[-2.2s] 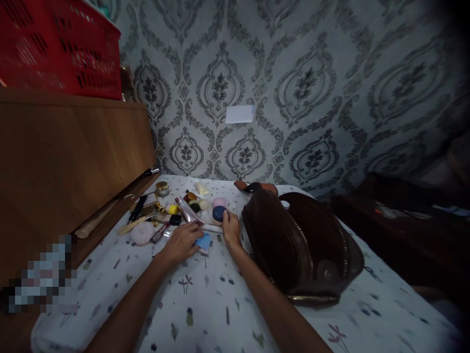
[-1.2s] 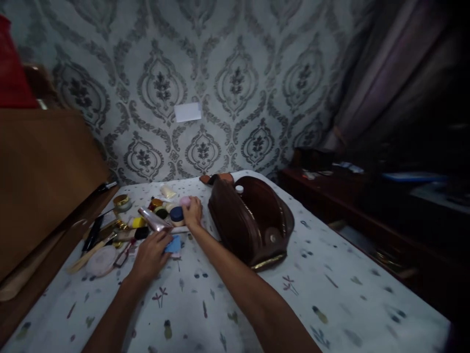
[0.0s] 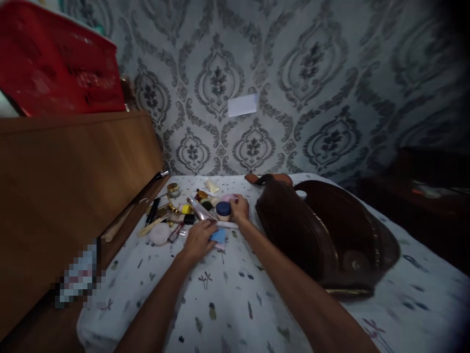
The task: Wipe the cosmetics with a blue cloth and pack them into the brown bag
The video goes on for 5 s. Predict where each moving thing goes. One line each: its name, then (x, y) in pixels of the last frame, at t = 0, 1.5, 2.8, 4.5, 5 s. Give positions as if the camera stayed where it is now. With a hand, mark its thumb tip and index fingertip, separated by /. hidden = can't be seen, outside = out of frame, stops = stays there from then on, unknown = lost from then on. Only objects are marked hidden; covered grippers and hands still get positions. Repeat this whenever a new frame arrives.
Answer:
red and amber perfume bottle: (202, 195) (198, 193) (230, 238) hidden (231, 242)
left hand: (213, 239)/(218, 233) (215, 238)/(216, 230) (219, 234)/(222, 222) (225, 240)/(223, 235) (227, 239)/(227, 229)
right hand: (232, 200)/(233, 196) (195, 199)/(194, 189) (219, 243)/(222, 228) unknown

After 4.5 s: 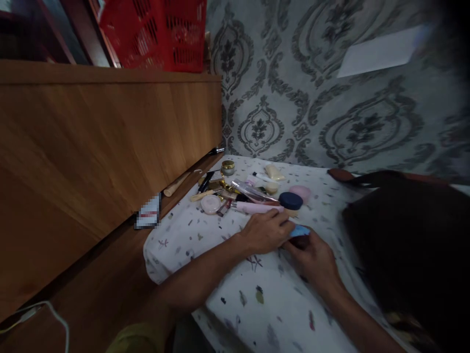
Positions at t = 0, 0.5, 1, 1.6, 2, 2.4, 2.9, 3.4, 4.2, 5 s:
blue cloth: (297, 231) (293, 231) (266, 225) (288, 225) (277, 226) (291, 226) (289, 221) (282, 220) (283, 224) (285, 226)
red and amber perfume bottle: hidden (301, 240) (282, 233) (288, 238) (285, 235) (295, 236) (292, 237) (290, 235) (294, 230) (301, 224)
left hand: (293, 234)/(288, 228) (296, 234)/(296, 223) (280, 208)/(279, 215) (287, 218)/(284, 226) (285, 214)/(282, 224) (300, 227)/(295, 227) (298, 219)/(293, 228) (292, 213)/(292, 216) (297, 220)/(299, 215) (304, 228)/(302, 212)

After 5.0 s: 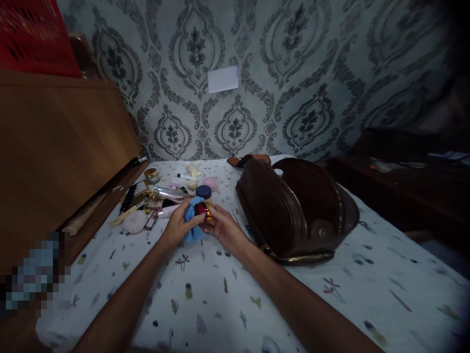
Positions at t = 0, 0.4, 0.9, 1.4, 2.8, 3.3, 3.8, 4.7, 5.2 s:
blue cloth: (193, 218) (195, 215) (195, 216) (195, 226) (268, 214) (257, 227) (256, 229) stops
red and amber perfume bottle: (203, 212) (203, 219) (205, 210) (208, 207) (319, 177) (287, 189) (274, 192) stops
left hand: (204, 215)/(203, 201) (200, 212)/(204, 207) (203, 211)/(203, 203) (202, 210)/(202, 199) (274, 187)/(282, 178) (260, 201)/(273, 190) (259, 203)/(270, 191) stops
right hand: (209, 208)/(205, 209) (206, 208)/(207, 214) (207, 210)/(208, 208) (204, 217)/(208, 199) (308, 184)/(310, 162) (287, 198)/(285, 190) (268, 198)/(268, 194) (265, 199)/(266, 194) (270, 200)/(272, 194)

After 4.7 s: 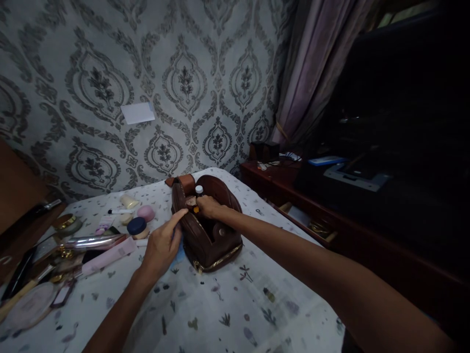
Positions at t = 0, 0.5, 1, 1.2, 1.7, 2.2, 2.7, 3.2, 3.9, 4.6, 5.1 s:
blue cloth: (178, 254) (178, 253) (178, 255) (178, 256) (159, 244) (103, 263) hidden hidden (95, 275) (89, 273) (95, 273)
pale pink tube: (109, 257) (109, 257) (109, 257) (109, 257) (109, 257) (109, 257) (115, 264) (119, 266) (114, 270) (115, 261) (117, 266)
left hand: (178, 225)/(185, 211) (178, 226)/(185, 211) (178, 226)/(185, 209) (179, 226)/(186, 208) (162, 244)/(165, 235) (105, 255)/(107, 255) (101, 256)/(102, 256) (106, 256)/(109, 254) (89, 254)/(95, 254) (82, 251)/(97, 245) (90, 250)/(99, 251)
right hand: (194, 214)/(195, 208) (196, 215)/(198, 208) (201, 200)/(200, 207) (209, 230)/(206, 238) (216, 238)/(204, 227) (153, 268)/(141, 269) (123, 273)/(116, 262) (121, 273)/(121, 266) (119, 273)/(122, 265) (120, 263)/(126, 256) (116, 273)/(119, 261)

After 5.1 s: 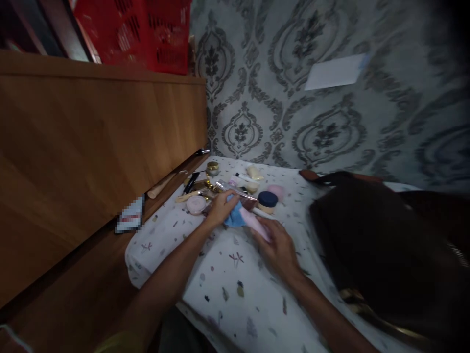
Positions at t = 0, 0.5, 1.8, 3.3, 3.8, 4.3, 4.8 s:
blue cloth: (234, 215) (237, 216) (242, 221) hidden hidden hidden hidden
pale pink tube: (253, 223) (264, 224) (272, 229) (264, 225) (258, 226) (273, 223) (270, 220)
shiny silver tube: (235, 192) (235, 192) (235, 192) (241, 197) (241, 205) (261, 204) (260, 201)
left hand: (239, 196)/(240, 200) (244, 197)/(246, 199) (251, 199)/(250, 200) (231, 201)/(238, 184) (228, 205)/(240, 198) (255, 202)/(267, 195) (230, 206)/(238, 201)
right hand: (255, 228)/(254, 220) (260, 234)/(259, 221) (265, 223)/(263, 224) (267, 235)/(262, 228) (265, 237)/(257, 227) (276, 229)/(273, 227) (276, 230)/(274, 223)

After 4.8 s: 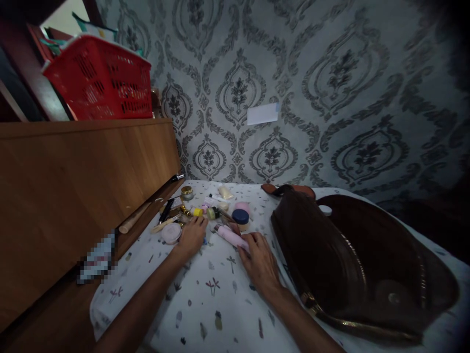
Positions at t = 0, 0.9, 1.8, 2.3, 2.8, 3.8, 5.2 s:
blue cloth: hidden (173, 236) hidden hidden hidden (199, 207) (201, 224)
left hand: (202, 229)/(209, 223) (167, 226)/(174, 223) (222, 194)/(230, 191) (220, 193)/(227, 191) (216, 192)/(216, 189) (210, 199)/(209, 199) (205, 209)/(205, 203)
right hand: (242, 246)/(240, 240) (242, 247)/(240, 240) (250, 243)/(245, 238) (251, 244)/(246, 240) (249, 243)/(244, 241) (250, 243)/(244, 241) (237, 249)/(229, 245)

